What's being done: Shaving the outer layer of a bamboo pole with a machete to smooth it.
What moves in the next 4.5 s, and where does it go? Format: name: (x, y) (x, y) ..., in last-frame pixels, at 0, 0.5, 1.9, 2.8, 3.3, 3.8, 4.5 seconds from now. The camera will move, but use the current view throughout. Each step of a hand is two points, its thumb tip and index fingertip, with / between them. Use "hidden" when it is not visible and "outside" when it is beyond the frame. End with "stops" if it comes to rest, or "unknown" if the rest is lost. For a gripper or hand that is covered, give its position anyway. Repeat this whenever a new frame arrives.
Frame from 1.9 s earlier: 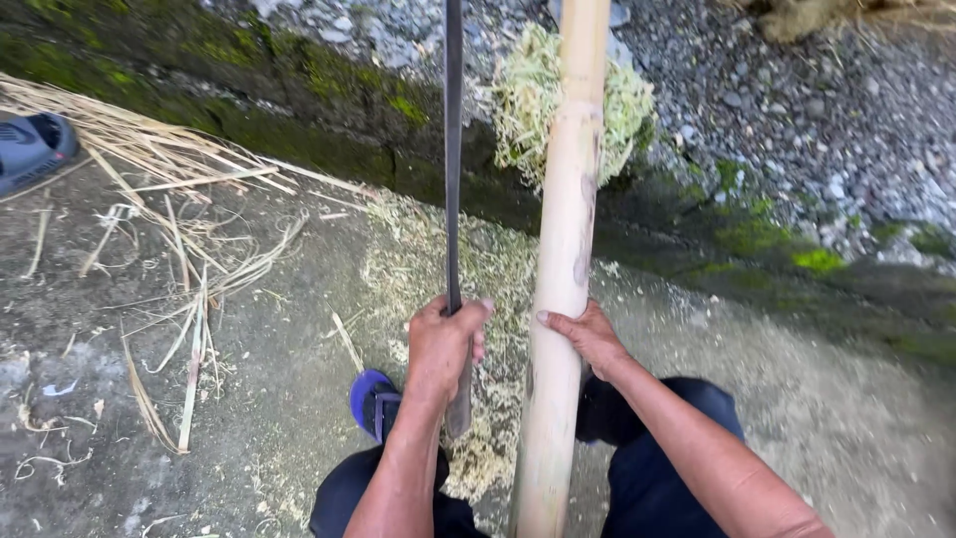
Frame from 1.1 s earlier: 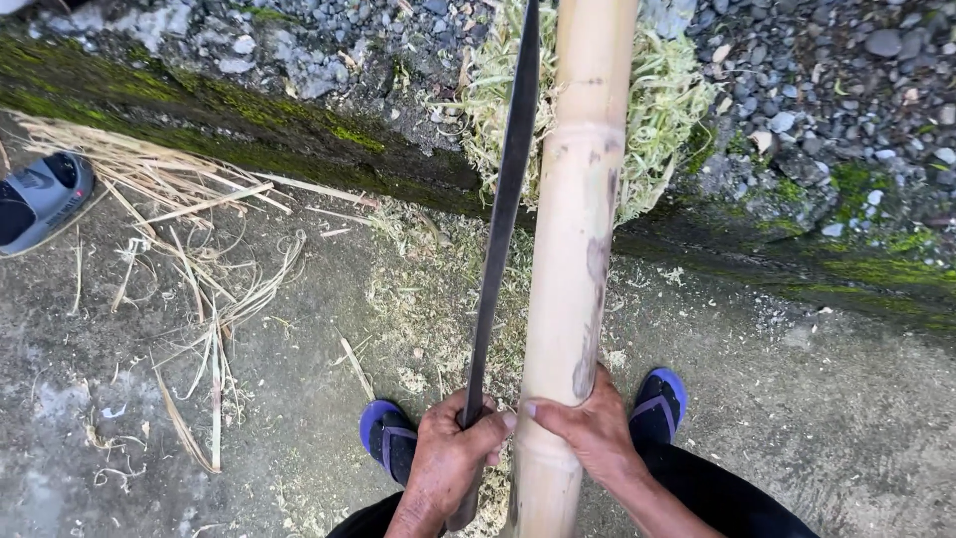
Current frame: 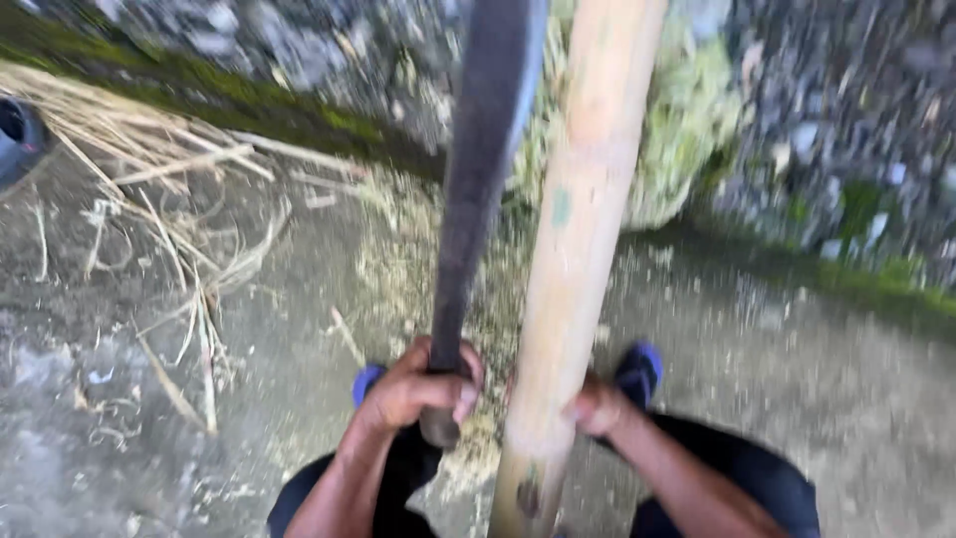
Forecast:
machete with wooden handle: (469, 217) (481, 224) (434, 329) (511, 441) (523, 307) (546, 190) (534, 257)
long bamboo pole: (583, 224) (581, 229) (563, 313) stops
left hand: (467, 392)/(476, 383) (468, 412)/(474, 406) (400, 474)/(393, 452) (451, 492)/(445, 467) (497, 328)/(451, 332) (523, 216)/(466, 220) (500, 282)/(442, 273)
right hand: (567, 430)/(515, 393) (570, 426)/(514, 372) (502, 387)/(498, 335) (626, 474)/(640, 435) (651, 311)/(672, 300) (691, 197)/(733, 174) (667, 273)/(708, 248)

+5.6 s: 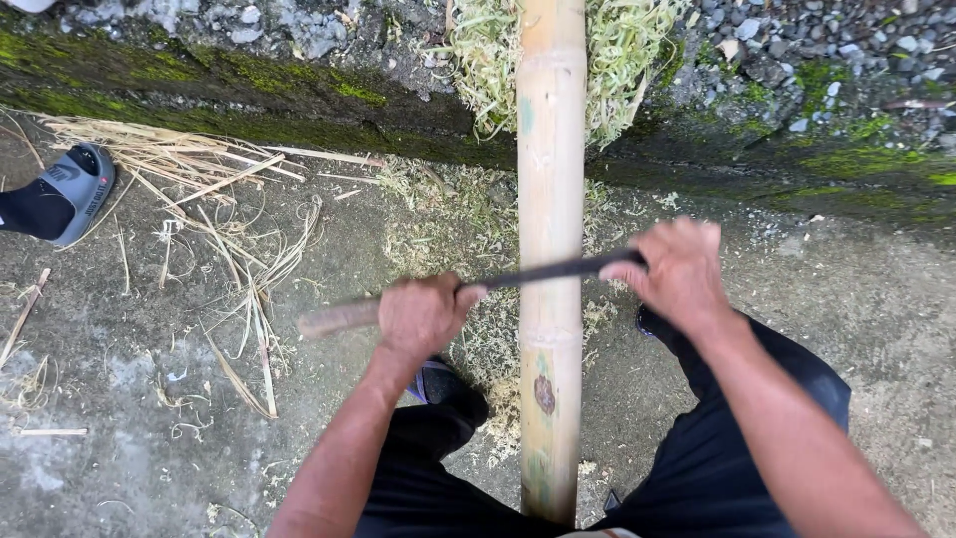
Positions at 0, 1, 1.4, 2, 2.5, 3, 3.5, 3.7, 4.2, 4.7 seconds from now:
machete with wooden handle: (508, 279) (506, 251) (502, 222) (506, 262) (504, 206) (511, 207) (507, 266) (506, 276) (506, 306) (527, 246)
left hand: (482, 290)/(446, 309) (482, 264)/(445, 279) (486, 245)/(443, 262) (487, 273)/(444, 278) (479, 234)/(433, 251) (498, 221)/(449, 239) (494, 275)/(446, 299) (490, 288)/(442, 313) (492, 317)/(444, 339) (507, 251)/(490, 281)
right hand: (604, 277)/(633, 255) (597, 253)/(638, 237) (600, 226)/(634, 214) (596, 262)/(633, 243) (598, 216)/(636, 208) (605, 215)/(636, 201) (604, 254)/(630, 244) (603, 282)/(627, 265) (597, 308)/(626, 292) (591, 250)/(607, 238)

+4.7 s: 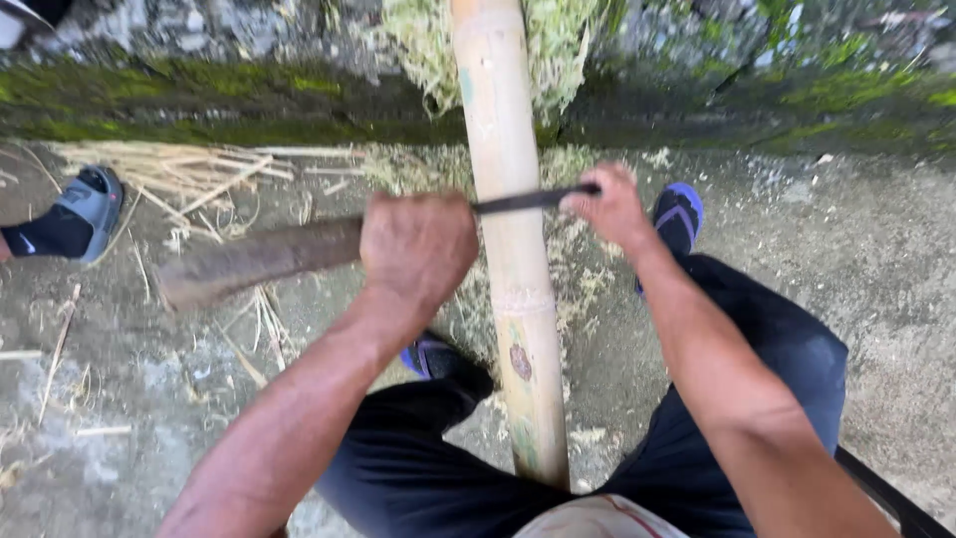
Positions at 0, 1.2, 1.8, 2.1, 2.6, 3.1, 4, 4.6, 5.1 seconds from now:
machete with wooden handle: (484, 208) (465, 266) (466, 222) (467, 227) (470, 232) (467, 232) (467, 191) (468, 213) (464, 223)
left hand: (448, 211)/(436, 243) (440, 273)/(416, 294) (438, 238)/(414, 252) (435, 227)/(411, 245) (446, 240)/(419, 255) (445, 246)/(419, 262) (441, 214)/(416, 230) stops
right hand: (558, 207)/(578, 193) (558, 256)/(587, 227) (554, 206)/(588, 184) (557, 204)/(584, 178) (558, 217)/(593, 201) (557, 220)/(590, 187) (560, 198)/(590, 176) stops

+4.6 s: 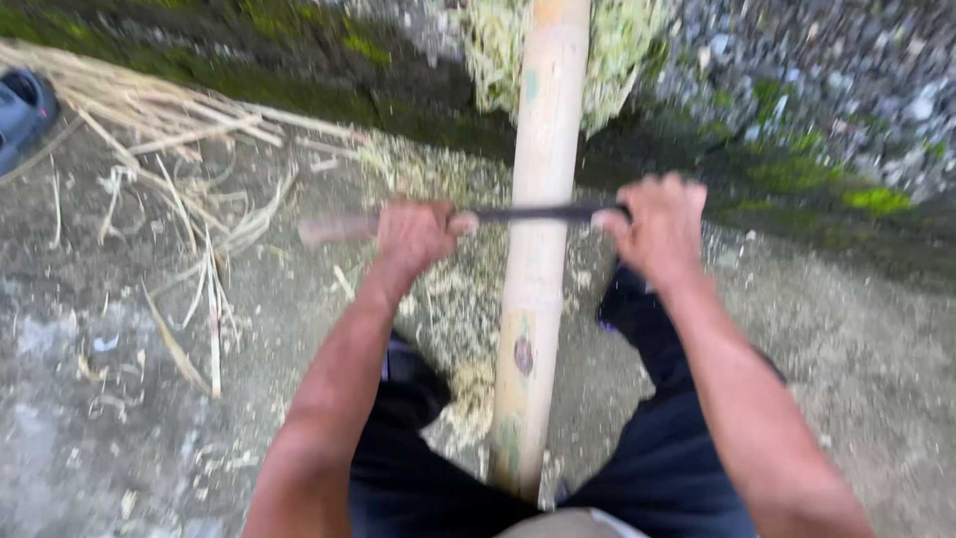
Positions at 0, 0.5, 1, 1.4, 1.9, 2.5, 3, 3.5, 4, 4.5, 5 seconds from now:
machete with wooden handle: (502, 214) (500, 221) (505, 269) (507, 256) (512, 264) (533, 209) (528, 263) (511, 125) (501, 282) (507, 228) (505, 198)
left hand: (466, 208)/(446, 222) (478, 208)/(447, 223) (482, 278)/(445, 279) (482, 258)/(444, 275) (484, 275)/(444, 291) (534, 205)/(510, 226) (531, 258)/(515, 268) (487, 135)/(450, 139) (476, 294)/(445, 301) (479, 248)/(450, 258) (476, 217)/(453, 231)
right hand: (592, 213)/(624, 205) (595, 217)/(622, 203) (593, 279)/(617, 262) (599, 258)/(625, 252) (592, 268)/(613, 263) (572, 211)/(586, 212) (575, 277)/(584, 267) (598, 126)/(632, 103) (585, 286)/(615, 262) (589, 230)/(625, 213) (584, 198)/(623, 177)

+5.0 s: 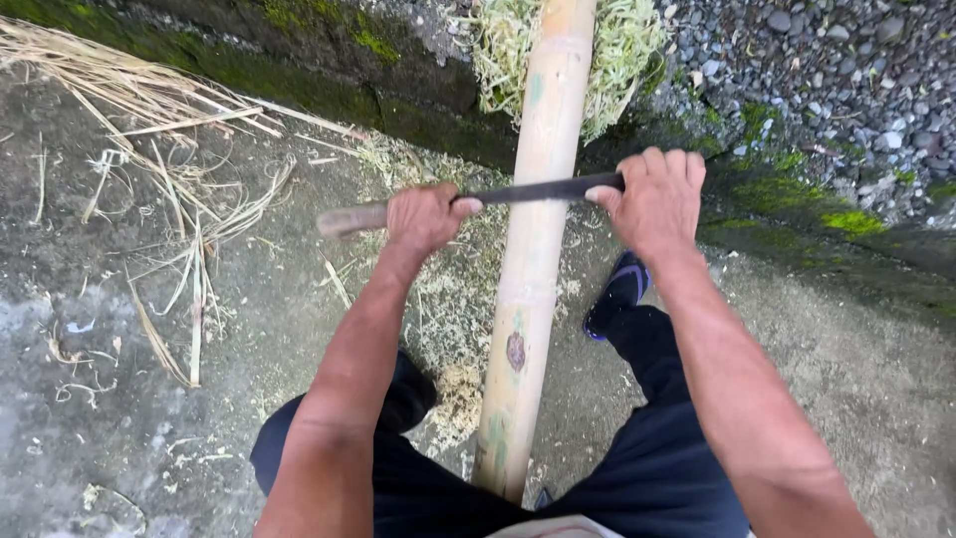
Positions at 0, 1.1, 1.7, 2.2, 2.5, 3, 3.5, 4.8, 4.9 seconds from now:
machete with wooden handle: (508, 194) (504, 222) (502, 271) (509, 256) (516, 242) (515, 273) (510, 303) (498, 257) (497, 289)
left hand: (477, 211)/(453, 226) (478, 228)/(444, 246) (477, 276)/(439, 293) (491, 262)/(448, 278) (500, 253)/(463, 267) (510, 280)/(481, 286) (494, 301)/(451, 314) (467, 277)/(440, 278) (466, 287)/(441, 291)
right hand: (585, 195)/(622, 178) (586, 226)/(618, 213) (584, 276)/(613, 265) (591, 264)/(617, 254) (599, 259)/(620, 253) (583, 290)/(596, 287) (593, 314)/(618, 309) (562, 279)/(600, 271) (567, 281)/(603, 271)

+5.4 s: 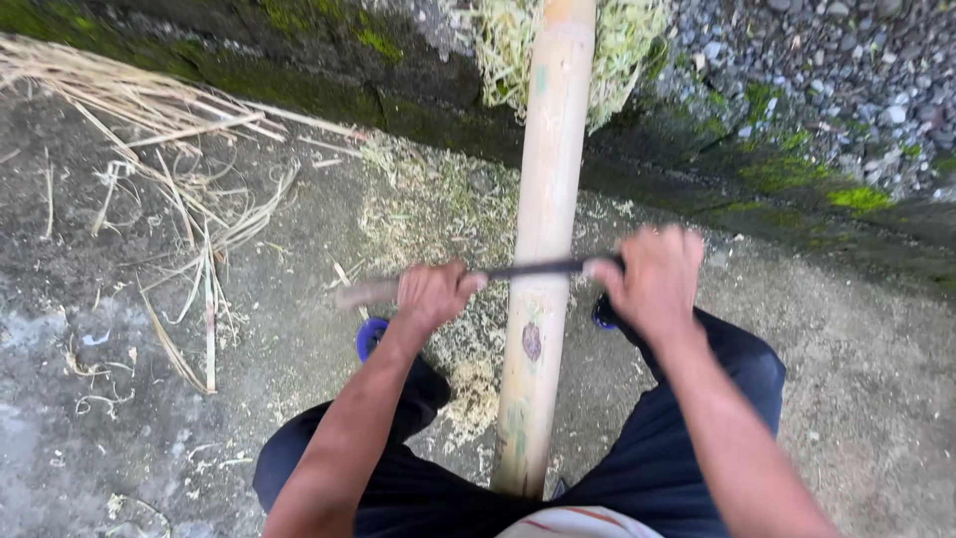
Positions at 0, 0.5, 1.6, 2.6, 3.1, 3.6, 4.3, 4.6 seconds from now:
machete with wooden handle: (515, 271) (520, 244) (503, 284) (519, 249) (511, 267) (504, 232) (529, 143) (523, 136)
left hand: (483, 260)/(460, 271) (492, 255)/(464, 276) (478, 308)/(467, 292) (486, 300)/(467, 310) (462, 324)/(454, 313) (419, 279)/(408, 257) (436, 161)/(423, 160) (417, 151)/(406, 149)
right hand: (582, 274)/(620, 258) (597, 262)/(630, 255) (588, 269)/(615, 252) (584, 202)/(600, 193) (590, 235)/(606, 222) (596, 218)/(622, 196) (673, 103)/(717, 108) (685, 108)/(669, 127)

